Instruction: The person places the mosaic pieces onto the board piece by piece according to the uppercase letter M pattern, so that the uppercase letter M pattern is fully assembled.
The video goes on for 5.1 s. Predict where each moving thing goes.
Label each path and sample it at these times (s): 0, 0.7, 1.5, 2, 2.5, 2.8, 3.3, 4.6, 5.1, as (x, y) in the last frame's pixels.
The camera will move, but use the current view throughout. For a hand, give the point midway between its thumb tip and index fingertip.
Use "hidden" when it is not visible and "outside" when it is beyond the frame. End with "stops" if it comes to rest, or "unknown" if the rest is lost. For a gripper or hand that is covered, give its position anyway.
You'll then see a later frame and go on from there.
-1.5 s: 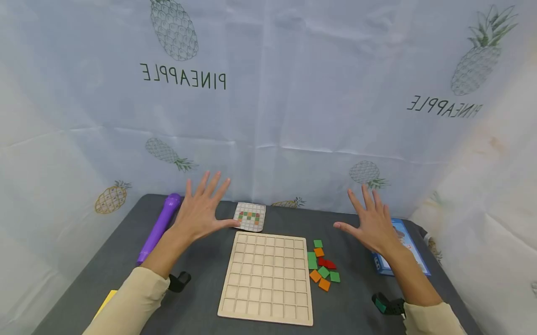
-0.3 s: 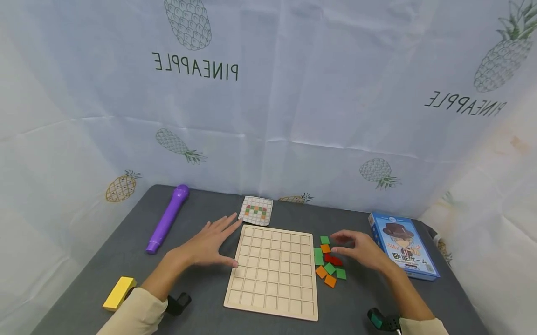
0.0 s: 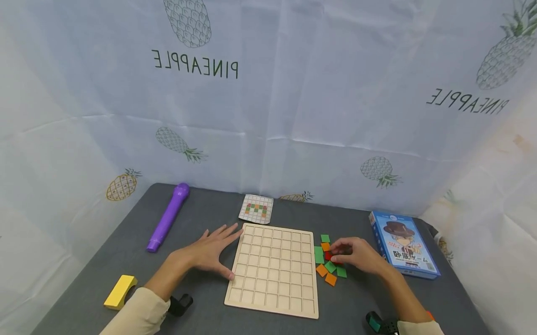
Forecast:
red quarter-circle mosaic piece: (328, 256) (328, 257) (327, 255) (328, 254) (331, 248) (327, 240) (315, 236) (266, 244) (259, 247)
left hand: (238, 255) (237, 268) unknown
right hand: (332, 258) (330, 264) (327, 259) (329, 260) (332, 254) (328, 244) (313, 240) (266, 247) (259, 249)

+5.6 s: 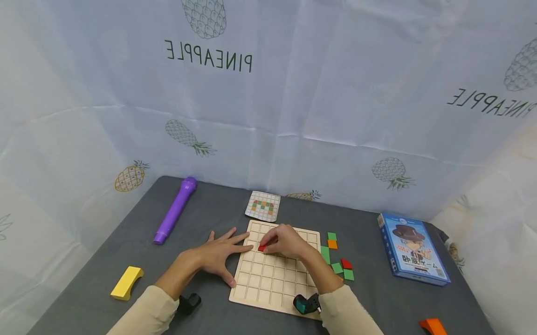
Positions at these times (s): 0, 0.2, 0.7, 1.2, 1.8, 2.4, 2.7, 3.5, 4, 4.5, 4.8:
right hand: (260, 253) (260, 252) (260, 253) (261, 253) (261, 255) (262, 247) (275, 236) (325, 230) (331, 234) (331, 238) (331, 239)

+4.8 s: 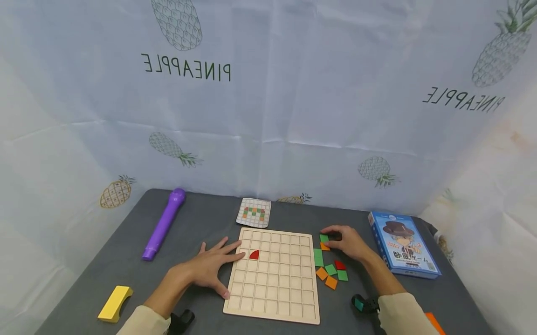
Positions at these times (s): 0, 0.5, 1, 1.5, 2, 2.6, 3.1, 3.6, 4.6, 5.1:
green square mosaic piece: (324, 238) (325, 239) (325, 238) (320, 234) (295, 243) (271, 250) (265, 255) stops
right hand: (323, 241) (324, 243) (324, 241) (320, 237) (296, 246) (270, 255) (263, 261) (262, 261) (262, 261) (264, 255)

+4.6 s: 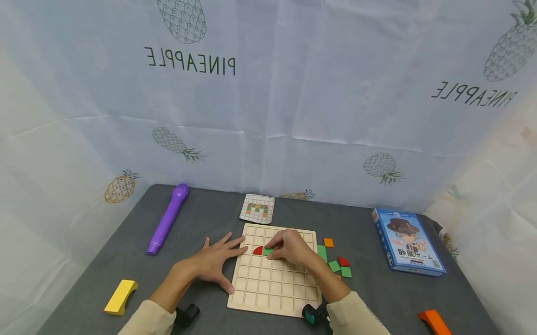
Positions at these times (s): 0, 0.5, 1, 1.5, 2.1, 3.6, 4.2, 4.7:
orange square mosaic piece: (329, 242) (329, 242) hidden hidden (329, 242) (328, 241) (325, 236) (314, 239)
right hand: (265, 257) (268, 252) (298, 235) (323, 237) (326, 245) (328, 244) (325, 240) (313, 243)

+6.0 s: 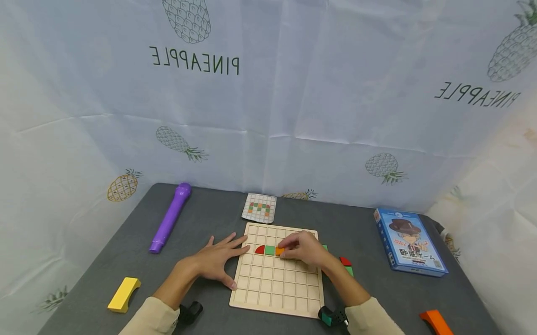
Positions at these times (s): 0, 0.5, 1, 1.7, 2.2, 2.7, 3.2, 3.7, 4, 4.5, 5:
right hand: (278, 256) (278, 258) (277, 259) (278, 259) (278, 259) (279, 257) (305, 241) (320, 242) (327, 241) (325, 250) (323, 255)

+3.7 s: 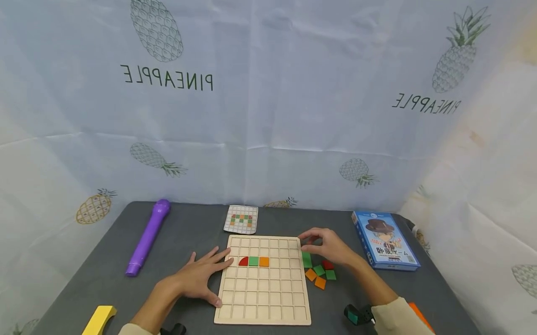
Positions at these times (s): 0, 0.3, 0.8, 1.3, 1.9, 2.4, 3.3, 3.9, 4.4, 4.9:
green square mosaic piece: (306, 255) (306, 255) (306, 255) (306, 255) (306, 255) (308, 255) (303, 248) (289, 251) (278, 256) (274, 260)
right hand: (301, 247) (308, 245) (308, 255) (305, 259) (305, 258) (305, 259) (301, 252) (289, 255) (277, 261) (272, 265)

